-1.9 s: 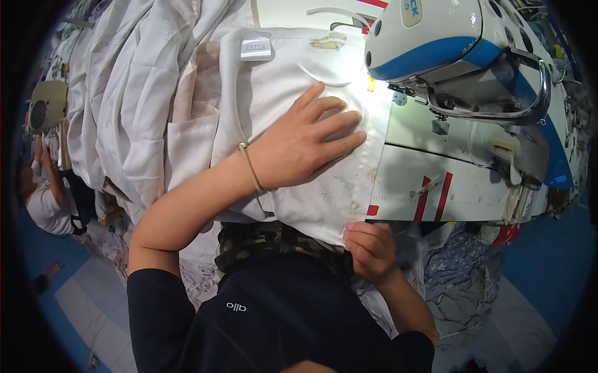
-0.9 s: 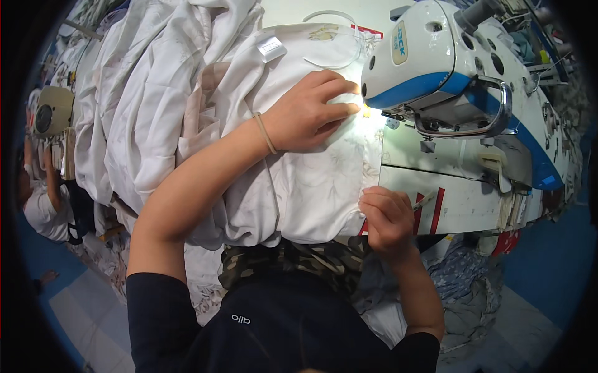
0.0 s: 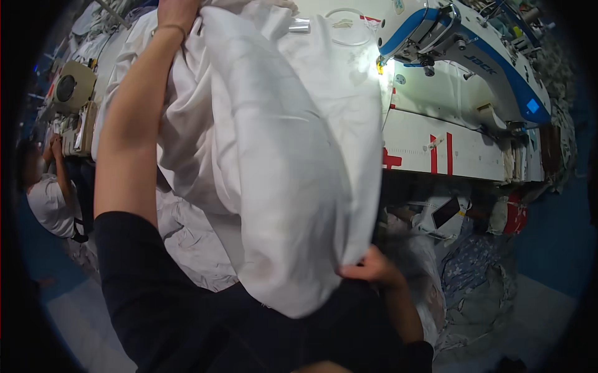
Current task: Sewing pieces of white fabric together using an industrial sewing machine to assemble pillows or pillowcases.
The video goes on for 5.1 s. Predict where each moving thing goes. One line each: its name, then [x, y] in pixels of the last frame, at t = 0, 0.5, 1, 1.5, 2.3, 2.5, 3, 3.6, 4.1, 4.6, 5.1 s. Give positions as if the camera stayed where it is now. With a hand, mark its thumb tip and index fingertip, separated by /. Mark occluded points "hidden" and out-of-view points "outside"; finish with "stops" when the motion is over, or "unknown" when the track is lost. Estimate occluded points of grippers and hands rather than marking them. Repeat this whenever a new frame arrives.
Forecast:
white floral fabric cover: [262, 140] [254, 100] [262, 86] [283, 78] [269, 130] [272, 132] [265, 131] [270, 132] [266, 101] [269, 94] [269, 89]
left hand: [188, 5]/[189, 3] [277, 94]/[256, 72] [350, 14]/[350, 2] outside [259, 95]/[270, 71] [271, 93]/[281, 73] [361, 270]/[365, 267] [278, 213]/[284, 191] [363, 143]/[377, 117] [363, 130]/[377, 108] [361, 131]/[376, 109]
right hand: [345, 275]/[337, 250] [345, 190]/[344, 175] [334, 227]/[327, 211] [354, 238]/[346, 223] [364, 215]/[360, 206] [361, 213]/[358, 207] [372, 217]/[366, 209] [366, 212]/[369, 212] [377, 222]/[378, 224] [385, 212]/[384, 212] [386, 204]/[384, 203]

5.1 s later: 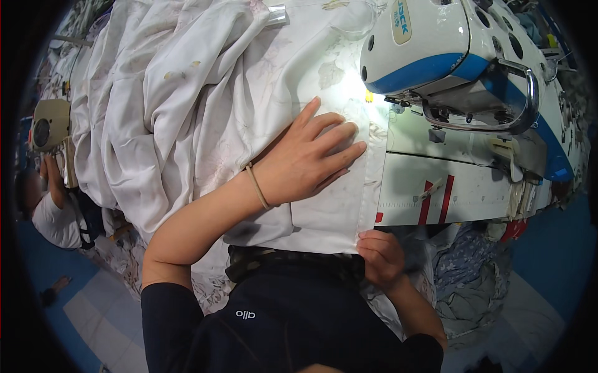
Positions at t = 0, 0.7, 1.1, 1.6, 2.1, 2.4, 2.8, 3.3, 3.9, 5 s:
white floral fabric cover: [229, 121] [226, 117] [228, 115] [214, 95] [226, 111] [227, 114] [225, 103] [210, 98] [223, 110] [205, 92]
left hand: [341, 171]/[362, 148] [346, 144]/[366, 123] [345, 139]/[364, 122] [330, 38]/[333, 17] [354, 112]/[369, 87] [344, 155]/[365, 132] [346, 143]/[364, 120] [300, 24]/[303, 6] [350, 147]/[370, 123] [354, 141]/[372, 114]
right hand: [364, 248]/[361, 251] [374, 229]/[371, 232] [374, 226]/[370, 228] [375, 216]/[372, 221] [376, 212]/[372, 214] [372, 213]/[369, 213] [375, 202]/[371, 200] [374, 200]/[371, 200] [373, 198]/[371, 195] [411, 70]/[413, 45]

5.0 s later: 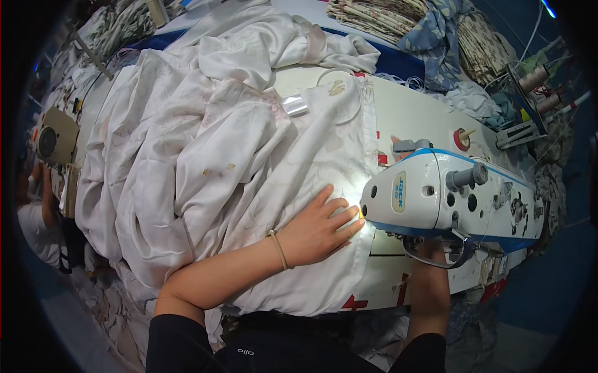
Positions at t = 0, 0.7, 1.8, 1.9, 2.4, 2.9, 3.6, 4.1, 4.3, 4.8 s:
white floral fabric cover: [224, 186] [228, 188] [233, 198] [231, 200] [232, 202] [234, 196] [228, 192] [230, 201] stops
left hand: [347, 244]/[363, 224] [346, 244]/[364, 224] [346, 237]/[351, 225] [347, 238]/[350, 226] [348, 241]/[354, 228] [342, 238]/[355, 223] [339, 229]/[353, 209] [340, 228]/[353, 211] [341, 231]/[353, 215] [342, 235]/[354, 222]
right hand: [397, 182]/[400, 157] [391, 104]/[389, 88] [388, 225]/[393, 215] [378, 232]/[372, 223] [395, 232]/[375, 222] [389, 233]/[375, 220] [387, 228]/[387, 216] [390, 220]/[408, 204] stops

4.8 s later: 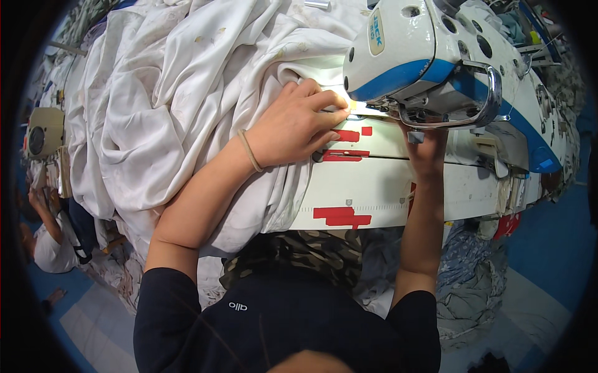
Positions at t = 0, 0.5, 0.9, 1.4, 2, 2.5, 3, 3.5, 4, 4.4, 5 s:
white floral fabric cover: [201, 112] [203, 112] [204, 110] [204, 111] [184, 104] [164, 105] [174, 127] [214, 288] [269, 352] stops
white floral fabric cover with pink lining: hidden hidden hidden hidden hidden [159, 272] [159, 272] [159, 272] [159, 272] [166, 285] [172, 259]
left hand: [332, 135]/[344, 118] [329, 130]/[345, 110] [331, 133]/[345, 108] [332, 132]/[344, 108] [297, 101]/[311, 82] [125, 143]/[95, 144] [158, 211]/[150, 183] outside/[253, 366] [293, 335]/[291, 337] [228, 242]/[226, 241] [212, 242]/[209, 242]
right hand: [392, 126]/[409, 108] [400, 124]/[421, 107] [407, 126]/[422, 106] [416, 125]/[420, 103] [348, 150]/[351, 128] [175, 202]/[157, 175] [194, 256]/[186, 238] [253, 319]/[244, 312] [240, 292]/[236, 289] [236, 267]/[232, 266] [229, 208]/[229, 208]

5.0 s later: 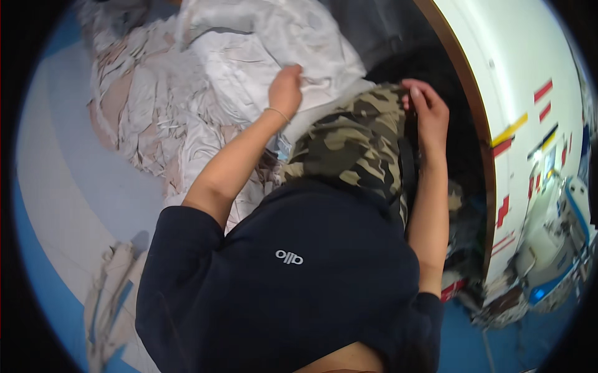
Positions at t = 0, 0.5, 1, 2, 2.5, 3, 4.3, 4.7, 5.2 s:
white floral fabric cover with pink lining: [285, 51] [288, 73] [248, 261] [385, 140] [434, 188] [425, 209] [508, 287] [517, 307] [501, 299]
left hand: [301, 78]/[298, 74] [248, 110]/[257, 107] [135, 213]/[147, 209] [341, 69]/[341, 46] [318, 41]/[328, 26] [252, 7]/outside [451, 207]/[446, 205] [451, 223]/[469, 219] [455, 212]/[459, 201]
right hand: [411, 88]/[402, 84] [381, 72]/[399, 30] [431, 114]/[427, 99] [429, 111]/[442, 102] [451, 168]/[466, 155] [438, 236]/[437, 229] [443, 234]/[455, 231] [438, 243]/[449, 246] [427, 251]/[432, 252]

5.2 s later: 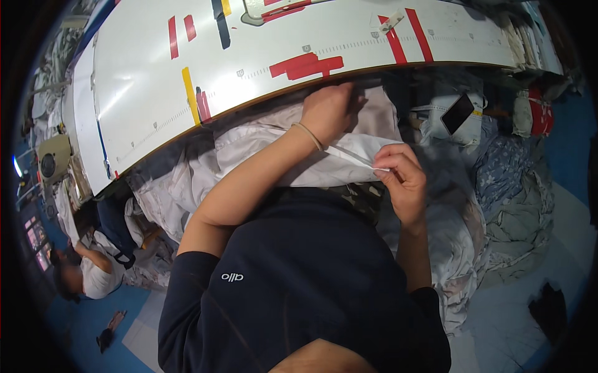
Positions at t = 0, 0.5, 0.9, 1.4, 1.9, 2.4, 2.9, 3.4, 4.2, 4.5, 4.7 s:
white floral fabric cover with pink lining: [290, 149] [285, 149] [288, 158] [292, 163] [295, 160] [289, 159] [287, 158] [277, 156] [268, 167] [260, 172] [249, 174]
left hand: [361, 105]/[352, 95] [363, 125]/[354, 115] [358, 119]/[364, 99] [356, 108]/[353, 105] [367, 107]/[363, 106] [377, 115]/[371, 122] [378, 131]/[375, 128] [374, 132]/[375, 125] [256, 160]/[245, 153] [241, 163]/[230, 158] [218, 161]/[209, 159]
right hand: [377, 168]/[375, 164] [386, 149]/[383, 145] [387, 139]/[387, 135] [391, 139]/[392, 136] [392, 138]/[394, 133] [393, 129]/[397, 124] [391, 129]/[402, 125] [392, 130]/[400, 122] [448, 117]/[452, 114] [459, 114]/[463, 111] [460, 112]/[463, 109]

